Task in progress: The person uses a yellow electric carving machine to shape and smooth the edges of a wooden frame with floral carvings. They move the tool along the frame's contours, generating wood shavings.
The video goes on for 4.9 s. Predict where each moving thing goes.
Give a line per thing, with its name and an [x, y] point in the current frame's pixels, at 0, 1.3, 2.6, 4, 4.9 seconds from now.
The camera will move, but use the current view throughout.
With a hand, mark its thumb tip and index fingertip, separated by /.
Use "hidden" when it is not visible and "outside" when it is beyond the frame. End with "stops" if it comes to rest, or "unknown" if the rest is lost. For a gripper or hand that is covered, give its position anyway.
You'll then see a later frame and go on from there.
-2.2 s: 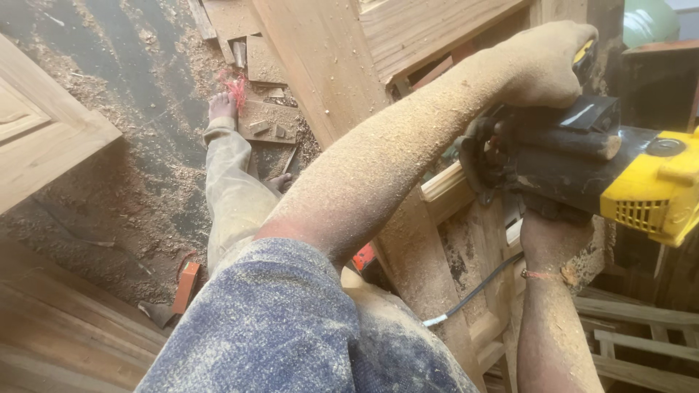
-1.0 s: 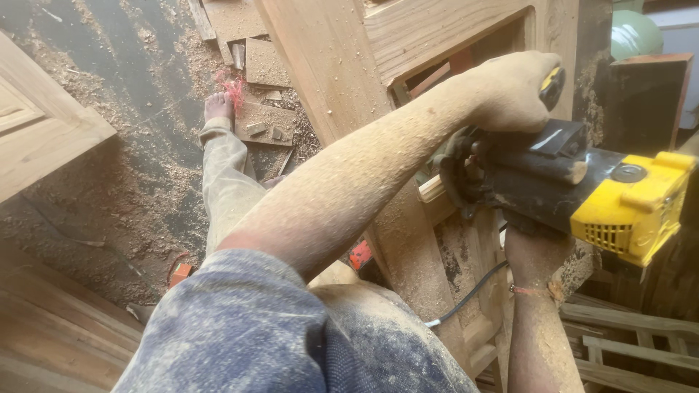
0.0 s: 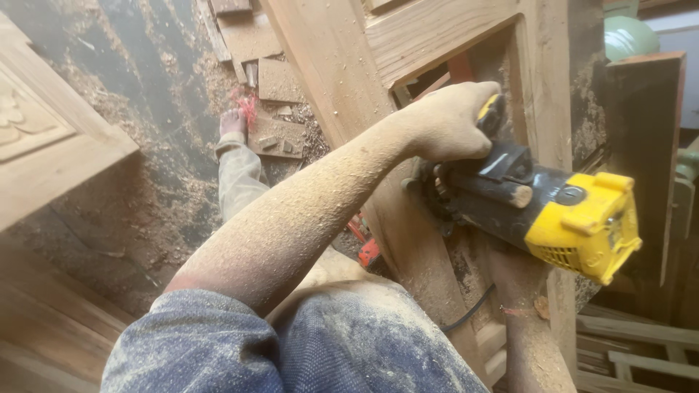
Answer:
yellow and black electric router: [526, 207] [467, 218] [423, 110] [448, 40] outside
left hand: [475, 145]/[494, 110] [429, 153]/[443, 131] [408, 2]/outside outside outside
right hand: [476, 220]/[522, 194] [454, 229]/[475, 227] [422, 129]/[423, 149] [422, 124]/[421, 131] [468, 83]/[471, 86]

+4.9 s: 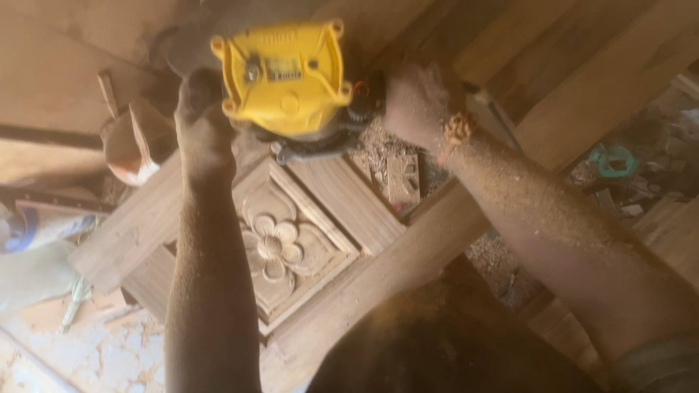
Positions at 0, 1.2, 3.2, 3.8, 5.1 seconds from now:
yellow and black electric router: [286, 93] [335, 96] [340, 138] [383, 132] [422, 151]
left hand: [224, 90]/[226, 80] [254, 94]/[248, 72] unknown
right hand: [392, 106]/[395, 101] [400, 97]/[405, 88] [394, 115]/[398, 107] [420, 113]/[447, 97] [465, 116]/[497, 117]

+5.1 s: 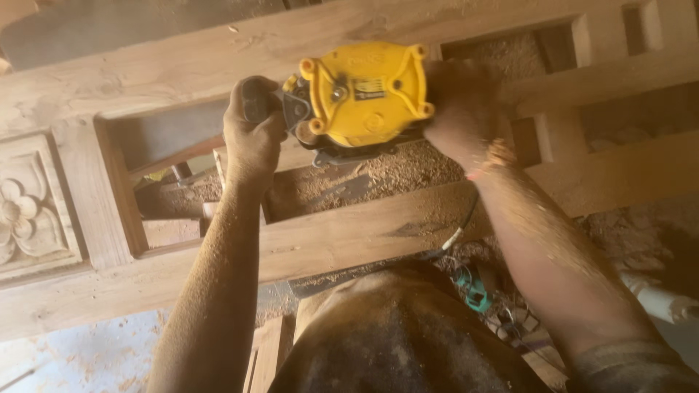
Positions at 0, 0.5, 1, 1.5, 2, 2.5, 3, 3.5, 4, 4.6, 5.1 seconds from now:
yellow and black electric router: [355, 100] [471, 136] [453, 126] [423, 128] [442, 119] [436, 120] [448, 120] [466, 113] [456, 107] [459, 96] [457, 108]
left hand: [276, 116]/[274, 85] [386, 132]/[381, 109] [367, 119]/[368, 93] [338, 110]/[333, 88] [350, 98]/[338, 84] [353, 100]/[341, 81] [361, 94]/[353, 79] [372, 91]/[366, 82] [369, 91]/[362, 83] [370, 88]/[363, 72] [373, 101]/[364, 85]
right hand: [402, 91]/[426, 105] [507, 144]/[522, 143] [466, 143]/[485, 114] [433, 160]/[468, 126] [457, 153]/[503, 119] [444, 151]/[476, 115] [463, 148]/[486, 120] [485, 140]/[500, 114] [466, 133]/[485, 96] [469, 125]/[485, 90] [469, 141]/[483, 107]

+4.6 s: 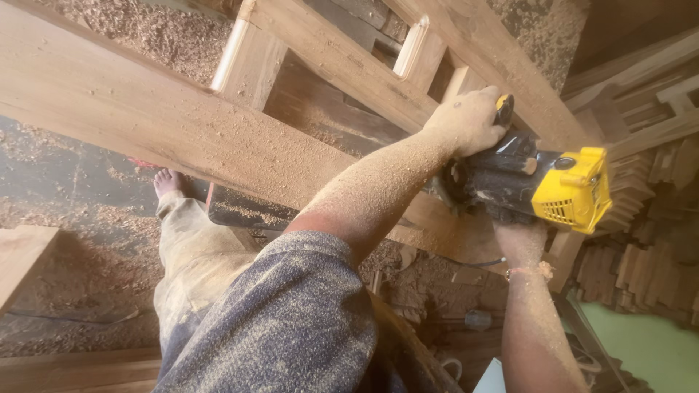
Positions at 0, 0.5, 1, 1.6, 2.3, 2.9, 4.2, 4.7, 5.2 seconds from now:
yellow and black electric router: [530, 183] [523, 191] [514, 203] [501, 213] [459, 217] [441, 210] [382, 210] [370, 206] [368, 204]
left hand: [501, 129]/[494, 109] [493, 140]/[485, 118] [485, 154]/[479, 131] [474, 163]/[473, 140] [438, 169]/[443, 149] [413, 167]/[423, 147] [391, 157]/[381, 157] [390, 155]/[376, 156] [366, 151]/[374, 140]
right hand: [495, 200]/[514, 183] [485, 211]/[508, 194] [477, 227]/[499, 217] [472, 247]/[473, 239] [418, 240]/[451, 239] [406, 238]/[451, 227] unknown

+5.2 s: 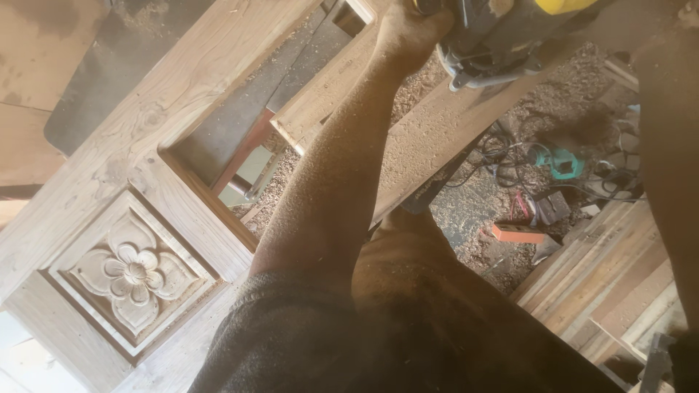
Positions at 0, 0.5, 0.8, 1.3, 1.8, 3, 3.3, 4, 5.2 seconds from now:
yellow and black electric router: [511, 31] [513, 32] [519, 32] [525, 28] [521, 25] [502, 36] [492, 44] [470, 60] [449, 59]
left hand: [450, 13]/outside [441, 24]/outside [437, 34]/[425, 7] [431, 45]/[412, 10] [428, 56]/[413, 24] [404, 97]/[385, 73] [396, 108]/[375, 84] [376, 134]/[356, 102] [376, 143]/[340, 120]
right hand: [578, 33]/outside [575, 36]/outside [575, 37]/outside [562, 26]/outside [529, 41]/outside [511, 69]/[525, 34] [499, 77]/[513, 27] [488, 87]/[498, 48] [485, 89]/[469, 39]

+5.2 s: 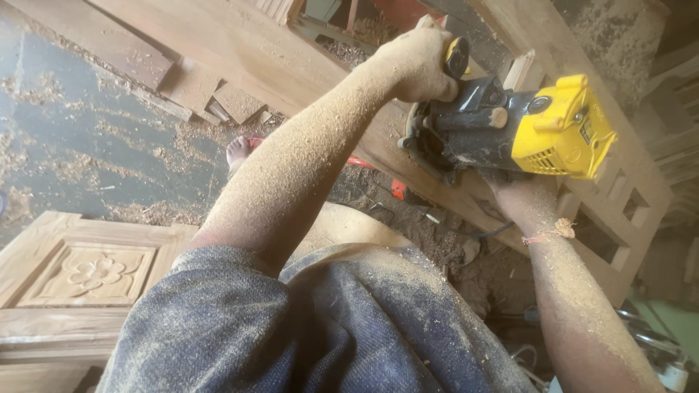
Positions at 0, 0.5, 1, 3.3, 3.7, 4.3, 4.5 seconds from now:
yellow and black electric router: [511, 129] [498, 121] [487, 111] [475, 102] [465, 109] [415, 134] [403, 136]
left hand: [447, 93]/[448, 56] [432, 84]/[432, 48] [422, 73]/[418, 39] [445, 28]/[437, 34] [438, 47]/[430, 38] [418, 63]/[424, 56] [414, 58]/[421, 51]
right hand: [479, 169]/[502, 144] [470, 165]/[493, 147] [456, 160]/[485, 139] [465, 151]/[481, 143] [460, 158]/[468, 154] [387, 189]/[425, 195] [367, 191]/[395, 193]

